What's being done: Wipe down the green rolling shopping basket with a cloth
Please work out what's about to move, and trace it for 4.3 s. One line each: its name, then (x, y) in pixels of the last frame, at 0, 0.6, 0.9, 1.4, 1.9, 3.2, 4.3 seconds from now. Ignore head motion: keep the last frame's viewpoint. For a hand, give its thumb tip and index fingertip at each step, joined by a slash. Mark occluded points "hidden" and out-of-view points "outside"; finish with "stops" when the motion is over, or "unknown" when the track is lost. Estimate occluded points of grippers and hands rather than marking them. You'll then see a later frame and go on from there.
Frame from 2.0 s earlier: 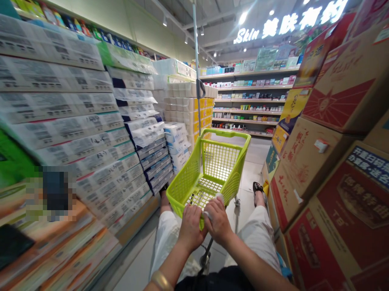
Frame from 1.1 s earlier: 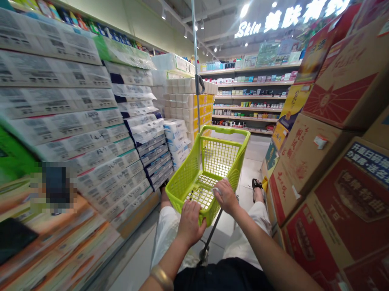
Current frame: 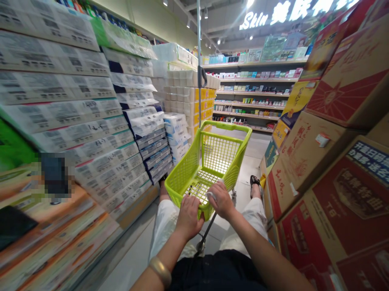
small white cloth: (213, 195) (215, 190) (213, 194) (218, 186) (220, 183) (214, 192) (217, 189)
right hand: (209, 194)/(207, 195) (211, 190)/(209, 191) (208, 197)/(205, 196) (214, 187)/(211, 188) (216, 183)/(214, 185) (210, 194)/(207, 195) (212, 190)/(210, 191)

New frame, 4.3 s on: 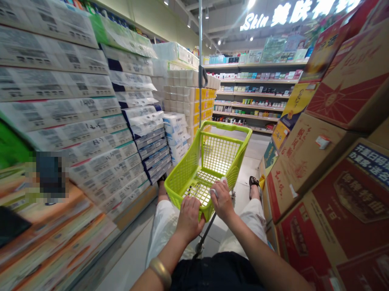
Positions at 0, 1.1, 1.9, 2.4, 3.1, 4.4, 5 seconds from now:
small white cloth: (216, 190) (217, 188) (209, 204) (208, 204) (214, 191) stops
right hand: (212, 192)/(209, 193) (212, 190)/(209, 190) (204, 204)/(202, 205) (203, 206)/(201, 206) (210, 192)/(209, 194) (214, 186)/(212, 189) (211, 191)/(208, 193)

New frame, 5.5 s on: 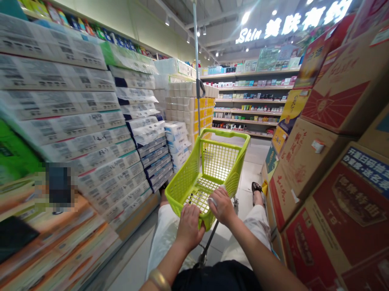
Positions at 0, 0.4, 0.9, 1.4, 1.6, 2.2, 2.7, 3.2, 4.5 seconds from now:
small white cloth: (214, 200) (209, 211) (210, 209) (211, 207) (212, 206) (213, 200) (211, 207) (209, 213) (219, 192)
right hand: (209, 201)/(208, 203) (204, 212)/(203, 214) (203, 214)/(202, 216) (206, 209)/(204, 210) (208, 206)/(207, 209) (209, 201)/(208, 205) (207, 208)/(205, 210) (204, 213)/(204, 214) (215, 191)/(214, 195)

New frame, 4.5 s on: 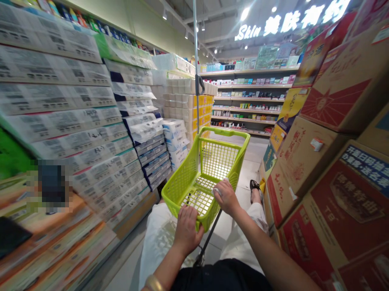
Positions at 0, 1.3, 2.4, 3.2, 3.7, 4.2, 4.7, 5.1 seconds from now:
small white cloth: (219, 190) (213, 200) (209, 196) (209, 205) (215, 196) (217, 190) (218, 187) (215, 192)
left hand: (200, 223)/(200, 218) (200, 224)/(200, 218) (186, 225)/(187, 217) (206, 219)/(204, 202) (205, 220)/(202, 217) (204, 218)/(200, 214) stops
right hand: (215, 189)/(214, 193) (209, 202)/(207, 203) (204, 197)/(203, 199) (204, 207)/(203, 208) (212, 195)/(210, 196) (213, 190)/(211, 192) (214, 189)/(212, 191) (211, 193)/(209, 194)

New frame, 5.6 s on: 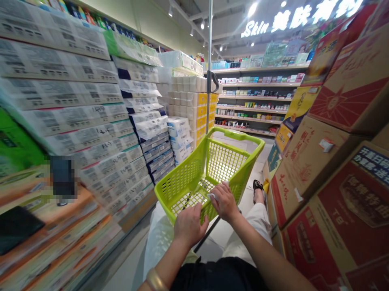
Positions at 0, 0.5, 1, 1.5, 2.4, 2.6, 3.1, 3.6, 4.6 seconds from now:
small white cloth: (215, 196) (212, 198) (210, 200) (213, 197) (217, 191) (209, 200) (211, 199) (220, 189) (216, 186)
left hand: (204, 216)/(201, 212) (204, 216)/(201, 212) (203, 216)/(200, 211) (204, 218)/(201, 211) (204, 216)/(201, 213) (203, 217)/(200, 212) (205, 217)/(202, 213) (200, 213)/(196, 212) (205, 203)/(206, 189)
right hand: (211, 196)/(209, 196) (209, 198)/(208, 198) (203, 202)/(202, 202) (209, 199)/(205, 198) (212, 190)/(213, 194) (205, 201)/(205, 202) (205, 199)/(207, 202) (217, 186)/(219, 190) (210, 185)/(212, 188)

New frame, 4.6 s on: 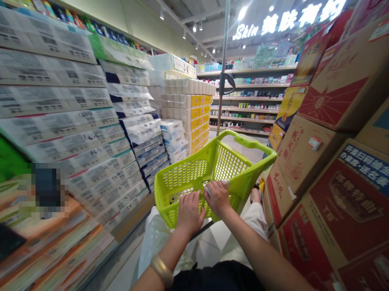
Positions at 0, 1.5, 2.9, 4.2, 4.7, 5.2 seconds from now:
green rolling shopping basket: (210, 180) (210, 183) (206, 184) (208, 185) (214, 185) (217, 177)
small white cloth: (210, 189) (216, 192) (233, 183) (266, 165) (269, 169) (249, 173)
left hand: (200, 207)/(201, 193) (194, 212)/(197, 198) (191, 214)/(193, 200) (193, 214)/(196, 199) (189, 207)/(196, 190) (190, 199)/(193, 181)
right hand: (205, 189)/(206, 192) (212, 189)/(212, 192) (228, 180)/(229, 183) (261, 164)/(260, 166) (264, 166)/(264, 169) (244, 170)/(246, 174)

